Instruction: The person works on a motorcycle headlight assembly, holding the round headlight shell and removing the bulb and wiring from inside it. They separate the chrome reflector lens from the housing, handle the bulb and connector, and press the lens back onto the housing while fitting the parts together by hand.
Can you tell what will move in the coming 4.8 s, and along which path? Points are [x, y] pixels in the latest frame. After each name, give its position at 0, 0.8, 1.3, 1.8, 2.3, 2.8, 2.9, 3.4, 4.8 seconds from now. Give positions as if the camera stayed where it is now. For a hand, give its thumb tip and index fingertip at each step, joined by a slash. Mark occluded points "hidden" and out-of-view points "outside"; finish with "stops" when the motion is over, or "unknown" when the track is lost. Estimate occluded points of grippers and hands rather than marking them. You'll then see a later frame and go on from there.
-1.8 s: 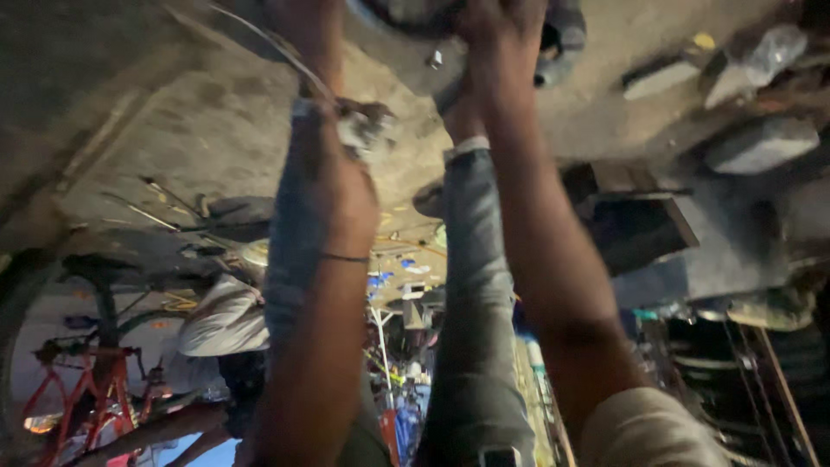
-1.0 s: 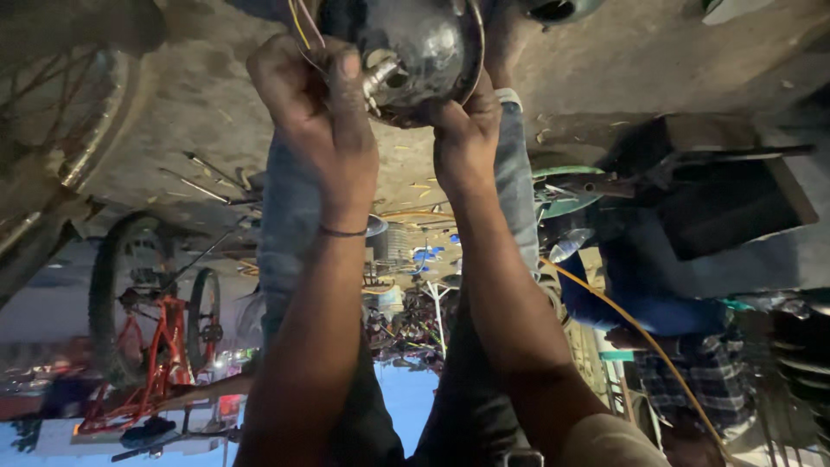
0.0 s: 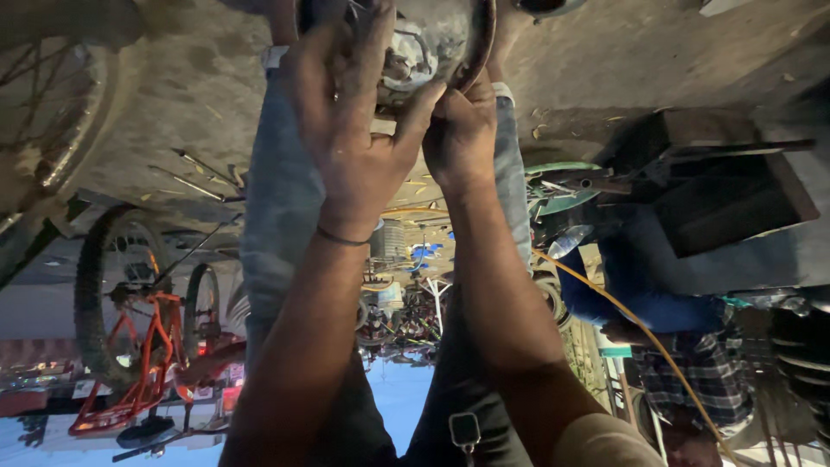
chrome headlight reflector lens: [405, 36] [389, 47] [405, 44] [412, 43] [408, 42] [394, 46] [388, 45] [409, 41] [423, 48]
bulb holder with wires: [407, 57] [373, 56] [389, 53] [408, 51] [412, 45] [380, 52] [375, 50] [370, 46] [395, 48]
left hand: [444, 82]/[380, 15] [429, 67]/[347, 29] [433, 70]/[368, 22] [443, 84]/[380, 10] [446, 82]/[368, 32] [434, 72]/[340, 25] [426, 68]/[340, 16] [422, 71]/[351, 9] [423, 88]/[358, 13]
right hand: [437, 94]/[440, 56] [433, 93]/[435, 64] [441, 93]/[439, 62] [446, 97]/[443, 44] [446, 98]/[448, 46] [431, 95]/[435, 55] [428, 95]/[432, 53] [439, 93]/[443, 40] [443, 92]/[446, 49]

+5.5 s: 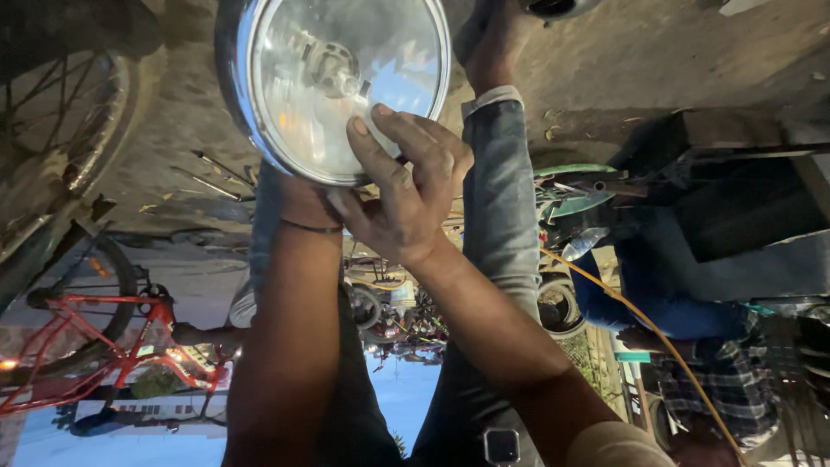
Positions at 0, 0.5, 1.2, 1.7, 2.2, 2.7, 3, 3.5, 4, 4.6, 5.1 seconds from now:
chrome headlight reflector lens: [344, 71] [359, 83] [441, 39] [428, 42] [422, 42] [416, 40] [422, 28] [424, 34] [394, 31] [370, 31] [374, 27]
bulb holder with wires: [337, 70] [349, 76] [402, 69] [400, 74] [403, 66] [400, 66] [403, 64] [426, 62] [412, 42] [389, 32] [402, 48]
left hand: [349, 90]/[318, 47] [352, 93]/[323, 48] [461, 96]/[350, 34] [459, 89]/[355, 41] [447, 86]/[366, 27] [456, 90]/[355, 23] [452, 80]/[359, 15] [333, 48]/[272, 4] [309, 47]/[317, 4] [299, 51]/[308, 17] [313, 48]/[312, 23]
right hand: [325, 184]/[360, 126] [307, 189]/[393, 124] [485, 105]/[449, 57] [480, 97]/[438, 61] [470, 97]/[429, 78] [462, 91]/[430, 66] [470, 96]/[438, 77] [482, 75]/[455, 29] [470, 53]/[441, 36] [448, 55]/[429, 45] [474, 55]/[463, 48]

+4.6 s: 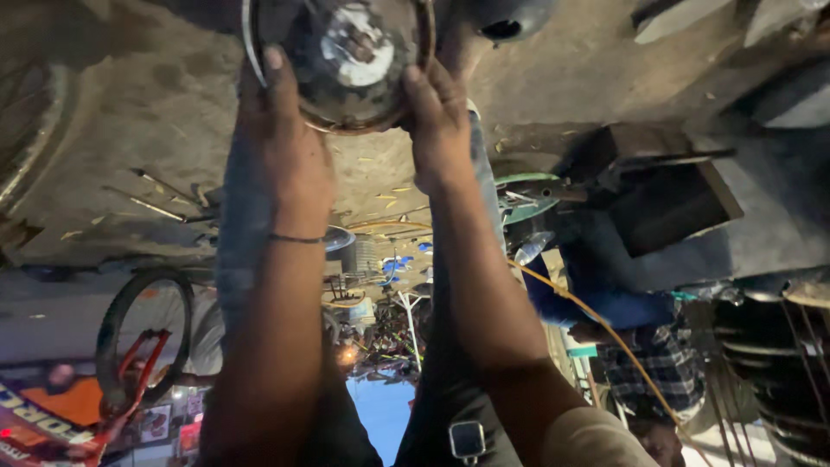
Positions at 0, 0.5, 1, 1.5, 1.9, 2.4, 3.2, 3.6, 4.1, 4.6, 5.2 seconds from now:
chrome headlight reflector lens: [340, 45] [344, 42] [327, 42] [339, 57] [379, 139] [389, 153] [389, 172] [394, 187] [380, 171] [372, 134] [367, 86]
bulb holder with wires: [358, 47] [371, 63] [350, 60] [367, 98] [390, 173] [398, 190] [387, 211] [390, 224] [394, 197] [387, 161] hidden
black headlight housing: [511, 18] [511, 18] [480, 25] [492, 53] [545, 52] [477, 74] [450, 111] [457, 131] [430, 110] [392, 105] [391, 72]
left hand: [273, 62]/[277, 31] [285, 60]/[281, 36] [254, 66]/[259, 27] [281, 56]/[273, 33] [371, 100]/[364, 81] [392, 115]/[386, 94] [399, 152]/[398, 128] [403, 156]/[406, 133] [386, 127]/[373, 127] [378, 119]/[371, 85] [367, 128]/[380, 117]
right hand: [413, 70]/[394, 61] [435, 71]/[423, 65] [492, 16]/[517, 11] [583, 42]/[551, 64] [644, 16]/[616, 25] [569, 30]/[567, 14] [524, 80]/[524, 77] [527, 66]/[504, 74] [497, 77]/[492, 70] [428, 125]/[446, 104] [424, 134]/[440, 116]

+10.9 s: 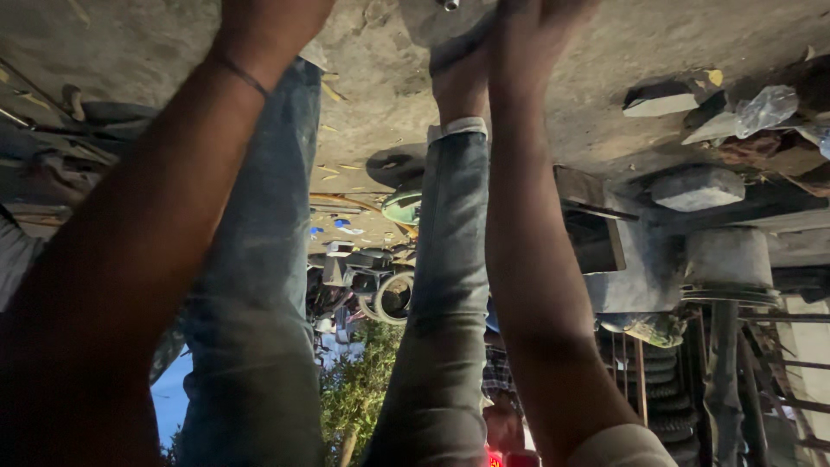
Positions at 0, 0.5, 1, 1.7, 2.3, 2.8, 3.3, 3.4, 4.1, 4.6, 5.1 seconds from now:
chrome headlight reflector lens: hidden hidden [451, 63] [477, 102] [508, 107] [494, 75] [476, 56] [472, 57] [436, 80] [492, 77] [499, 79]
bulb holder with wires: hidden hidden hidden hidden hidden hidden hidden [570, 122] [501, 99] [540, 118] [584, 140]
black headlight housing: hidden [463, 18] [567, 41] outside outside [602, 1] [535, 68] [531, 75] [575, 104] [574, 91] [550, 75]
right hand: outside [422, 23]/outside [490, 131]/[479, 92] [493, 175]/[496, 101] [513, 142]/[519, 87] [546, 174]/[498, 101] [439, 199]/[496, 110] [433, 196]/[501, 101] [548, 203]/[548, 114] [552, 167]/[538, 108] [494, 196]/[497, 109]

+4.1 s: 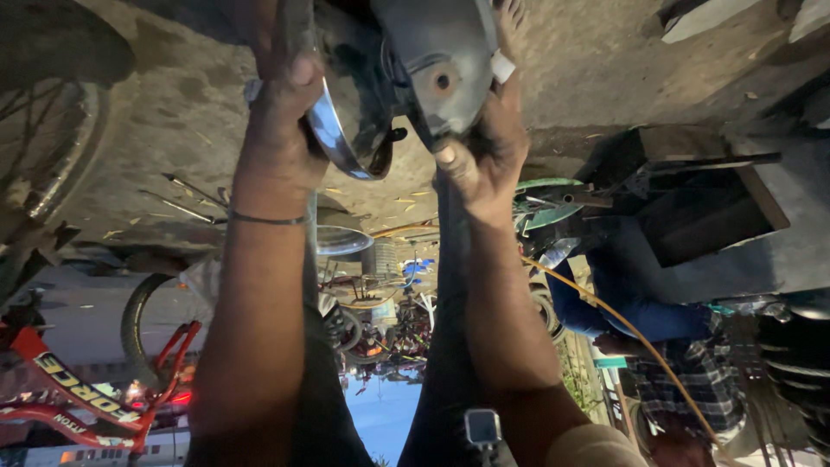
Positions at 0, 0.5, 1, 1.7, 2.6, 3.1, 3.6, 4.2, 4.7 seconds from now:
chrome headlight reflector lens: [344, 91] [352, 71] [341, 72] [328, 91] [300, 104] [323, 99] [319, 110] [315, 99] [376, 78]
bulb holder with wires: [409, 84] [431, 86] [459, 88] [476, 91] [466, 109] [476, 93] [447, 81] [454, 88] [565, 98]
black headlight housing: [441, 62] [445, 52] [403, 49] [396, 50] [387, 61] [402, 66] [385, 67] [395, 67] [488, 73]
left hand: [305, 69]/[304, 10] [365, 123]/outside [351, 111]/outside [303, 70]/[334, 4] [259, 101]/[311, 45] [291, 76]/[327, 51] [282, 80]/[332, 38] [298, 101]/[324, 43] [370, 135]/[345, 5]
right hand: [438, 154]/[444, 80] [439, 122]/[438, 78] [375, 160]/[394, 93] [395, 150]/[401, 103] [354, 157]/[420, 148] [373, 142]/[427, 122] [439, 129]/[504, 88] [535, 101]/[554, 55] [534, 113]/[561, 60]

